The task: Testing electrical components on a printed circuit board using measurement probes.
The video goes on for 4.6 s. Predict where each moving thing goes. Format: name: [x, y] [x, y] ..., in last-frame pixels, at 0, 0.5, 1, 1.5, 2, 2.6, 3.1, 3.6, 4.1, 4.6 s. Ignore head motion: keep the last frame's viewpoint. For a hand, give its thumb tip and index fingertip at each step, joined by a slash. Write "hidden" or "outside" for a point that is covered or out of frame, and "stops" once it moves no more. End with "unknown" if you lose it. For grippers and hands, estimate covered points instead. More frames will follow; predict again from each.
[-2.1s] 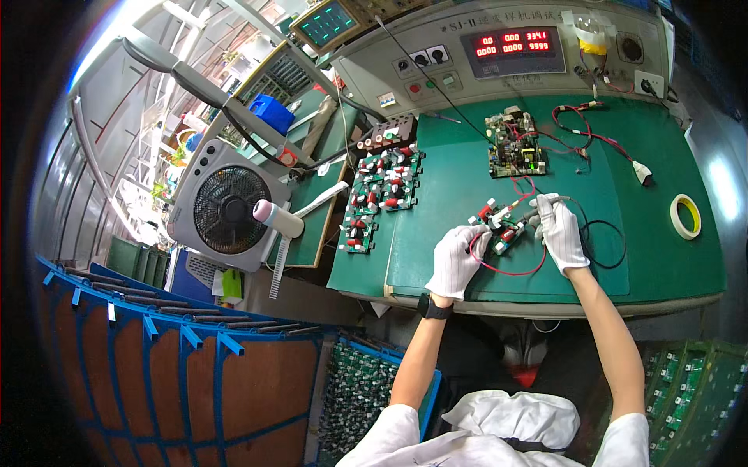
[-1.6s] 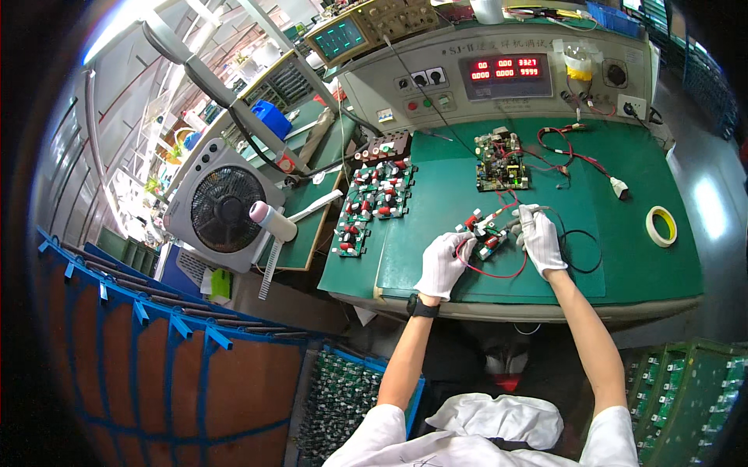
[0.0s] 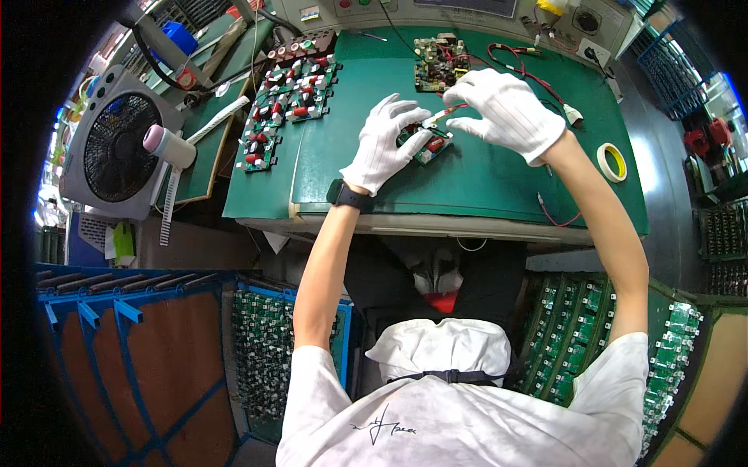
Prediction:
small green circuit board with red capacitors: [424, 140] [428, 141] [427, 141] [428, 141] [427, 140] [362, 126] [302, 137] stops
red wire cable with white connector: [442, 114] [442, 119] [443, 121] [452, 102] [471, 152] stops
left hand: [427, 135]/[425, 114] [433, 131]/[432, 119] [433, 131]/[432, 120] [433, 130]/[433, 119] [419, 136]/[428, 123] [353, 127]/[357, 112] [297, 139]/[296, 130] [289, 151]/[282, 124] [410, 122]/[407, 118] [404, 112]/[396, 106]
right hand: [457, 120]/[457, 101] [439, 125]/[440, 116] [442, 125]/[443, 115] [458, 113]/[457, 105] [482, 159]/[474, 128] [531, 223]/[530, 198] [528, 242]/[524, 229] [511, 262]/[507, 252] [509, 295]/[507, 284] [636, 374]/[639, 372]

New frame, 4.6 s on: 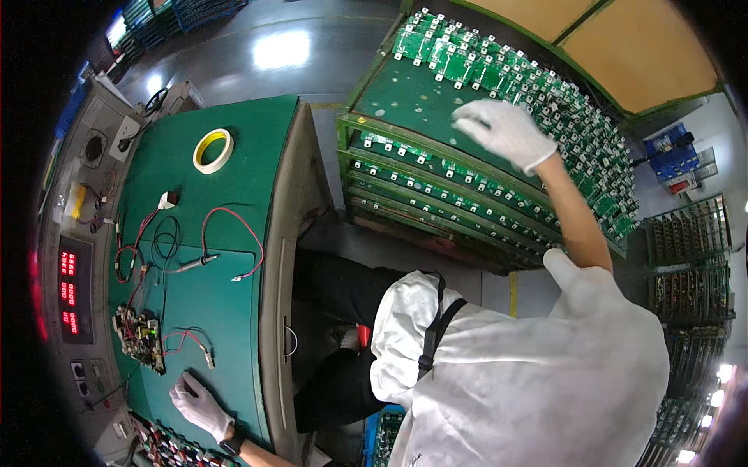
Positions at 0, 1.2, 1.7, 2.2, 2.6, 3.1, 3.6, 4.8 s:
small green circuit board with red capacitors: hidden [521, 126] [516, 129] [512, 126] [397, 145] [254, 341] [197, 392] [200, 387]
left hand: [185, 375]/[182, 379] [184, 376]/[180, 377] [184, 376]/[180, 376] [183, 376]/[178, 376] [299, 321]/[309, 289] [245, 365]/[244, 338] [190, 405]/[194, 396] [206, 383]/[198, 377]
right hand: [462, 127]/[463, 117] [528, 126]/[523, 108] [521, 125]/[516, 108] [522, 130]/[525, 118] [433, 146]/[427, 139] [274, 319]/[259, 339] [252, 331]/[236, 342] [214, 340]/[205, 342]

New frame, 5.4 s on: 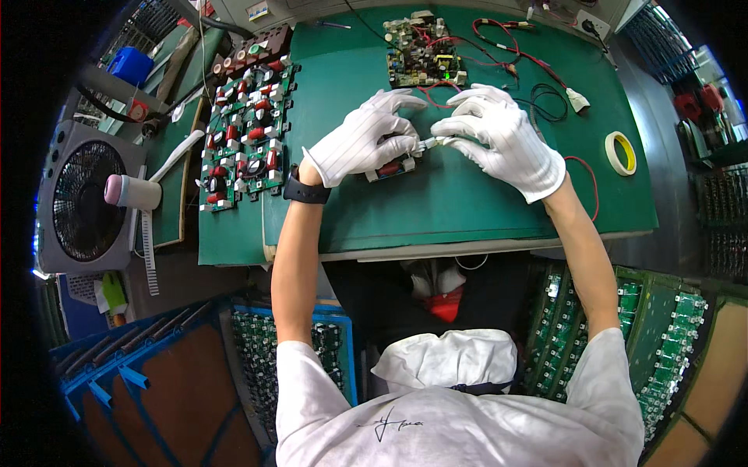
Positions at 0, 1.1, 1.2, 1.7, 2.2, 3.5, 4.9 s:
small green circuit board with red capacitors: [392, 154] [388, 146] [385, 146] [384, 146] [418, 148] [426, 154] [426, 154]
gray test probe with red clip lead: [546, 146] [546, 146] [546, 146] [546, 146] [546, 146] [605, 160] [475, 98]
red wire cable with white connector: [443, 140] [472, 144] stops
left hand: [415, 144]/[411, 147] [399, 150]/[388, 108] [385, 161]/[373, 116] [357, 140]/[384, 130] [393, 143]/[416, 133] [500, 214]/[509, 206] [390, 155]/[390, 148]
right hand: [450, 145]/[443, 129] [493, 130]/[488, 97] [534, 130]/[530, 102] [594, 184]/[596, 170] [582, 169]/[582, 158] [618, 130]/[591, 106] [483, 86]/[475, 78]

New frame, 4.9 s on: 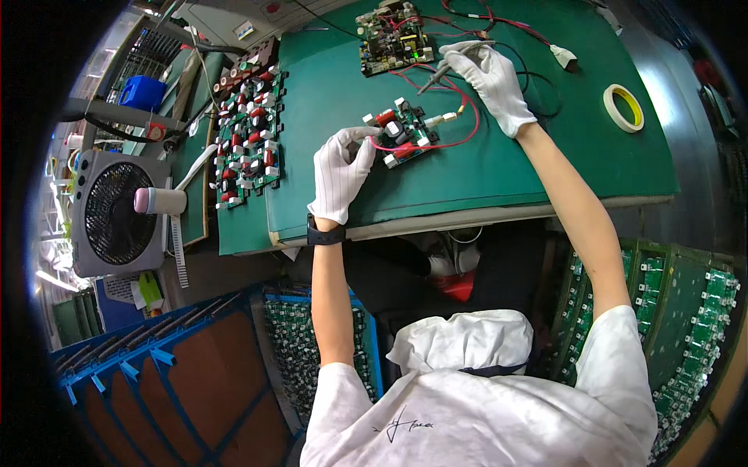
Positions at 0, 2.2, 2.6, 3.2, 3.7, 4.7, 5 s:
gray test probe with red clip lead: [444, 70] [435, 76] [447, 88] [437, 106] [440, 112] [440, 114] [438, 118]
right hand: [449, 57]/[443, 52] [438, 70]/[431, 63] [452, 71]/[440, 69] [426, 118]/[422, 108] [429, 121]/[427, 111] [432, 125]/[429, 113] [430, 127]/[428, 116]

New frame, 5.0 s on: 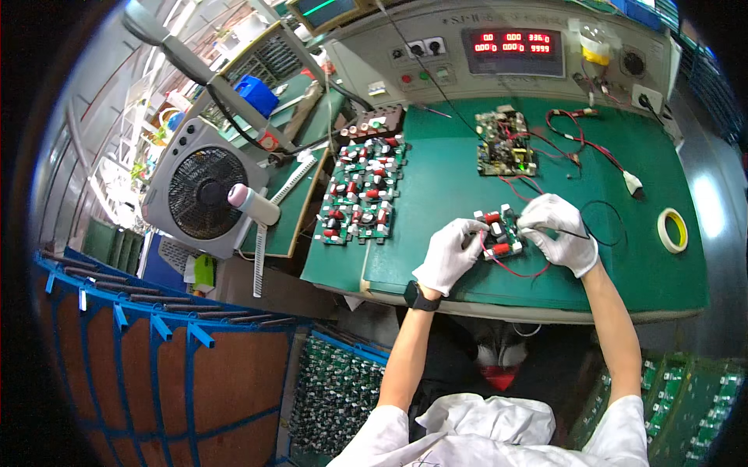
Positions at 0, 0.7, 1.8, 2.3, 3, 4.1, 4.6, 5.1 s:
gray test probe with red clip lead: [531, 228] [535, 224] [535, 227] [554, 211] [584, 177] [582, 176] [586, 176] [589, 176]
left hand: [480, 234]/[482, 227] [477, 233]/[477, 225] [482, 236]/[483, 227] [475, 233]/[481, 225] [474, 228]/[500, 211] [481, 230]/[470, 211] [486, 237]/[475, 221] [528, 298]/[526, 275]
right hand: [524, 234]/[526, 226] [528, 227]/[530, 221] [533, 229]/[537, 227] [556, 204]/[553, 209] [603, 164]/[593, 163] [604, 162]/[592, 161] [607, 165]/[596, 161] [609, 162]/[598, 163]

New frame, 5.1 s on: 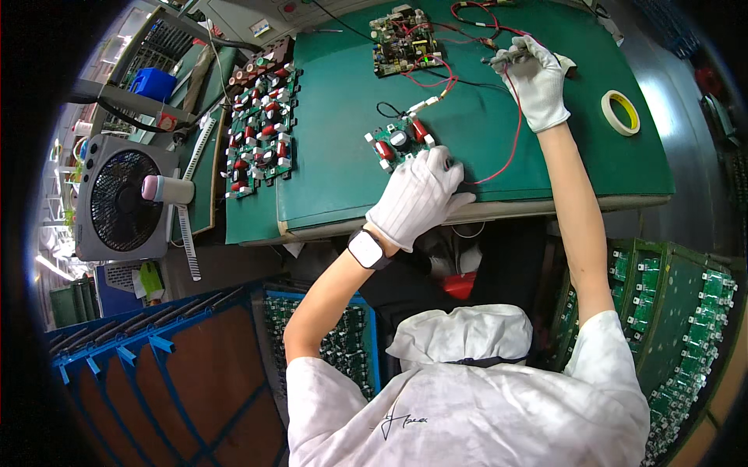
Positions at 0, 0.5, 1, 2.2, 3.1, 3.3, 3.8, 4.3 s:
gray test probe with red clip lead: [508, 56] [520, 108] [470, 170] [456, 168] [451, 168] [451, 167] [443, 176] [433, 176]
left hand: [462, 197]/[454, 172] [407, 227]/[428, 203] [346, 121]/[342, 108] [391, 121]/[389, 115] [399, 129]/[396, 124] [400, 130]/[397, 124] [396, 126]/[392, 120] [392, 125]/[387, 118]
right hand: [532, 43]/[519, 45] [550, 111]/[536, 94] [468, 183]/[477, 171] [453, 175]/[459, 164] [455, 177]/[455, 168] [456, 178]/[458, 171] [447, 186]/[451, 174] [430, 183]/[432, 170]

